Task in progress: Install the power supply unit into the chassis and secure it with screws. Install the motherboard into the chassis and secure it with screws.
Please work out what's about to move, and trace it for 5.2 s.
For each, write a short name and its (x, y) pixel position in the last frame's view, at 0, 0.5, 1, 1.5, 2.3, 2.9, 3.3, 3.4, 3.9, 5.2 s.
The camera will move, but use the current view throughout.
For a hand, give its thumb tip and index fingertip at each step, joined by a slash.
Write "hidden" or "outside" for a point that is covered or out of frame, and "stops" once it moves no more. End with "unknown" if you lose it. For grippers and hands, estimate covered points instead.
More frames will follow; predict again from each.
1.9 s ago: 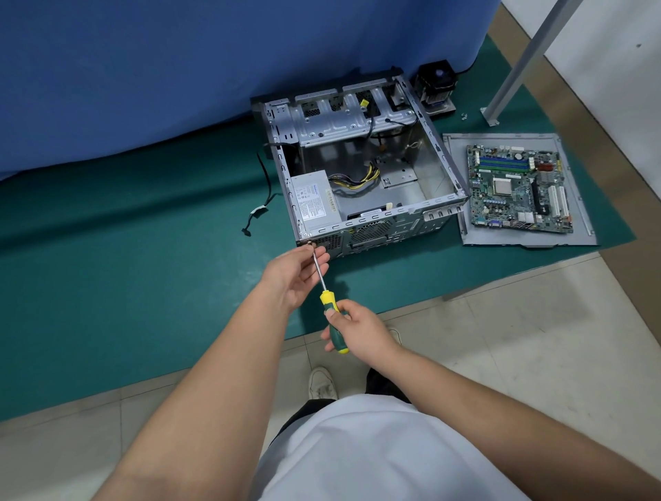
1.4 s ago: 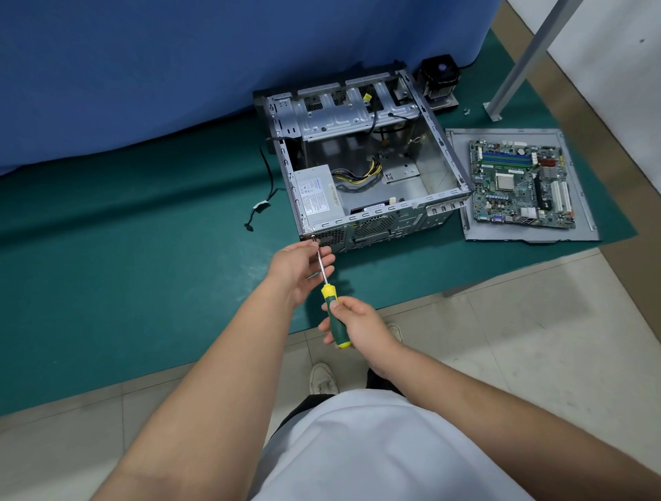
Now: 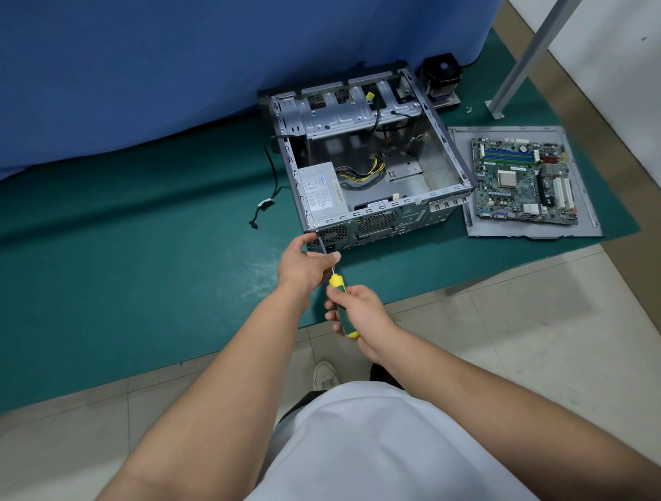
yellow and green screwdriver: (338, 286) (334, 287) (339, 286) (345, 282) (484, 161) (470, 173) (475, 157) stops
yellow and black power cable bundle: (365, 174) (365, 174) (365, 174) (365, 174) (365, 174) (365, 174) (365, 174) (365, 174) (373, 170) (307, 124)
left hand: (337, 256)/(318, 240) (331, 264)/(314, 241) (327, 264)/(315, 239) (335, 248)/(325, 222) (345, 150)/(347, 116) (337, 157)/(343, 118) (331, 153)/(334, 133) (321, 153)/(322, 147) (360, 171)/(358, 166) (316, 125)/(303, 128)
right hand: (328, 288)/(332, 296) (322, 286)/(332, 293) (343, 273)/(329, 293) (344, 265)/(335, 285) (476, 167)/(480, 175) (466, 184)/(478, 176) (461, 144)/(463, 150) (447, 145)/(450, 145) (439, 163)/(455, 145) (437, 169)/(455, 147)

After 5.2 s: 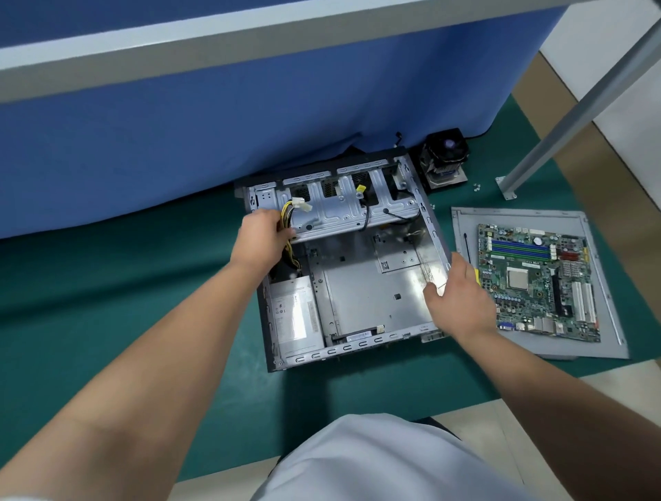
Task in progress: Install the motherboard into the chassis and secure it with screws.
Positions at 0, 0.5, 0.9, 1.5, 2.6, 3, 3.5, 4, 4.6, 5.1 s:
open metal computer chassis: (346, 260) (344, 262) (340, 261) (344, 261) (315, 290) (320, 289) (318, 287) (315, 291) (325, 308) (323, 310)
yellow and black power cable bundle: (286, 222) (293, 221) (303, 221) (309, 220) (288, 329) (297, 327) (303, 329) (321, 343) (339, 358) (333, 361)
left hand: (294, 230)/(277, 238) (294, 232)/(287, 220) (308, 240)/(290, 230) (286, 237)/(289, 206) (283, 300)/(258, 293) (300, 300)/(287, 253) (302, 314)/(286, 309) (313, 331)/(292, 328) (329, 347)/(305, 352) (333, 333)/(321, 328)
right hand: (433, 284)/(456, 257) (434, 287)/(455, 259) (433, 286)/(454, 259) (462, 311)/(459, 290) (435, 232)/(426, 215) (395, 292)/(445, 252) (398, 312)/(443, 265) (401, 301)/(428, 240) (409, 294)/(414, 229) (386, 291)/(388, 239)

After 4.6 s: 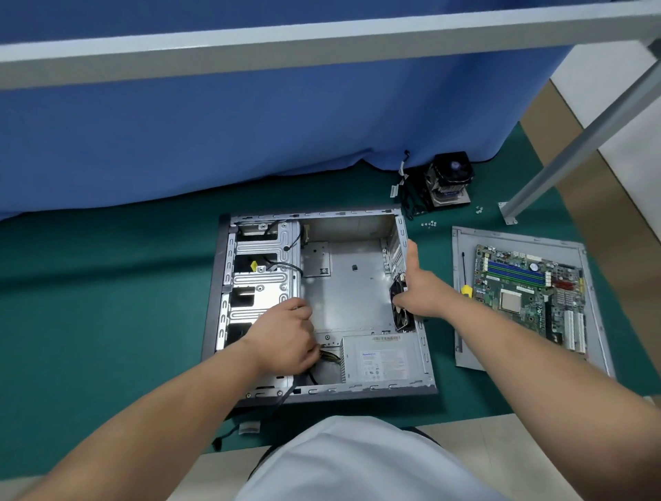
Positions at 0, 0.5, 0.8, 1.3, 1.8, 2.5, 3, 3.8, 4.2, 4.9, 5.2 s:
yellow and black power cable bundle: (326, 356) (320, 358) (294, 365) stops
black port cable with white tag: (417, 191) (417, 191) (417, 191) (417, 191) (417, 191) (414, 185) (413, 187) (375, 207) (348, 257) (335, 283) (337, 297)
left hand: (317, 342)/(294, 344) (322, 328)/(312, 323) (314, 307)/(299, 310) (311, 311)/(289, 317) (324, 265)/(317, 270) (324, 203)/(319, 218) (323, 203)/(318, 219) (349, 211)/(346, 186) (323, 248)/(317, 240) (357, 295)/(361, 287) (355, 299)/(355, 299)
right hand: (400, 301)/(411, 240) (378, 296)/(385, 247) (379, 292)/(389, 295) (381, 291)/(392, 308) (377, 284)/(377, 287) (419, 207)/(417, 205) (425, 210)/(415, 207) (407, 228)/(404, 221) (379, 270)/(378, 261) (370, 302)/(365, 283) (406, 274)/(399, 266)

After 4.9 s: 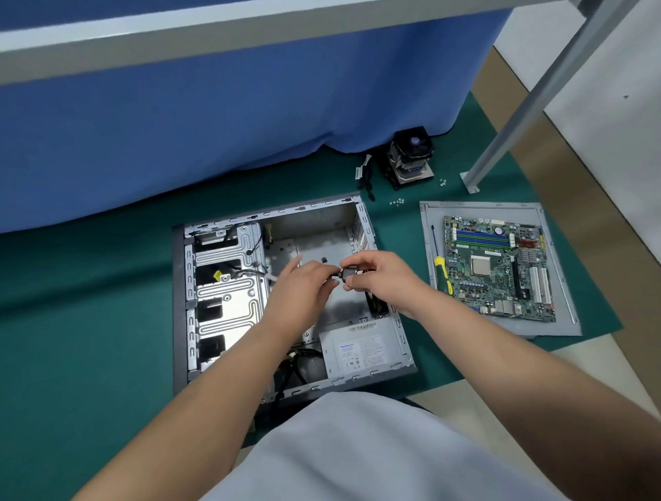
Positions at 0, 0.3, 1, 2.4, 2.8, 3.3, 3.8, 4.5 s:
black port cable with white tag: (310, 271) (314, 285) (340, 305) (314, 292) stops
left hand: (334, 279)/(337, 271) (333, 284)/(333, 284) (349, 308)/(350, 306) (355, 314)/(350, 309) (362, 306)/(355, 307) stops
right hand: (347, 284)/(340, 266) (379, 252)/(372, 245) (385, 273)/(382, 292) (390, 281)/(388, 296) stops

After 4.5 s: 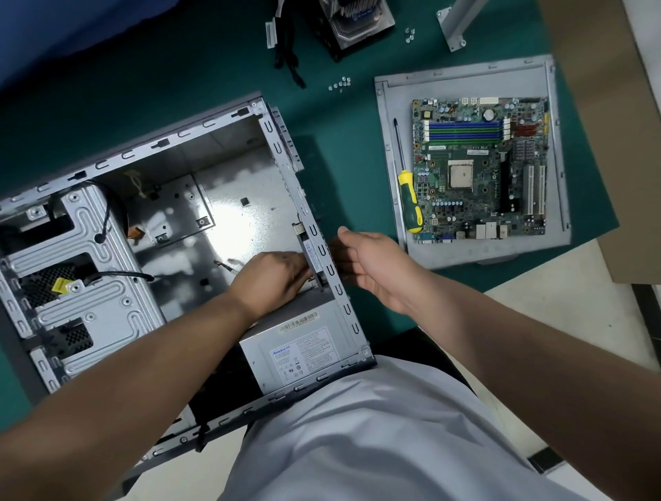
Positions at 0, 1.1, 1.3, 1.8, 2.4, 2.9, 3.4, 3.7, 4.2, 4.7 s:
black port cable with white tag: (228, 268) (216, 279) (213, 279) (214, 279) (214, 282) hidden hidden hidden hidden hidden
small silver screw: hidden hidden hidden hidden hidden (337, 228) (332, 244) (334, 247) (326, 246) (326, 246)
right hand: (338, 228)/(335, 239) (342, 107)/(338, 113) (347, 90)/(337, 88) (335, 81)/(332, 86) (339, 174)/(340, 173) (344, 234)/(333, 229) (338, 248)/(329, 241) (335, 254)/(334, 247) (325, 250)/(324, 244) (325, 248)/(325, 243)

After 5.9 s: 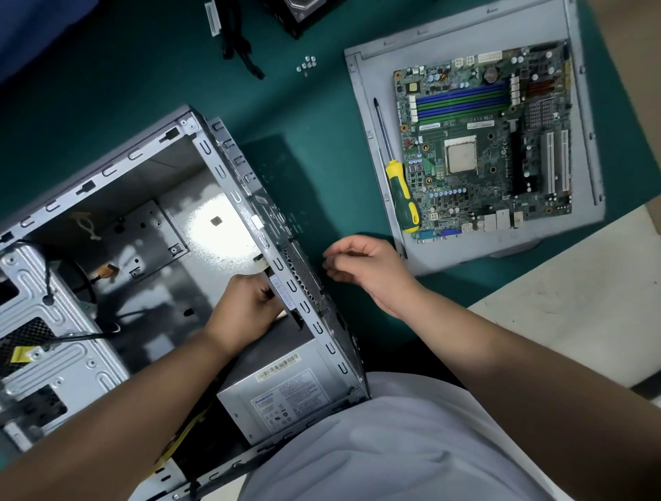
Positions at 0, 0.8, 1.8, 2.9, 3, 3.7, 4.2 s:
small silver screw: (324, 260) (311, 265) (310, 265) hidden hidden hidden hidden
right hand: (330, 266)/(324, 257) (313, 269)/(310, 265) (311, 271)/(310, 265) (311, 266)/(313, 268) (310, 265)/(315, 269) (308, 254)/(314, 265) (311, 261)/(314, 268)

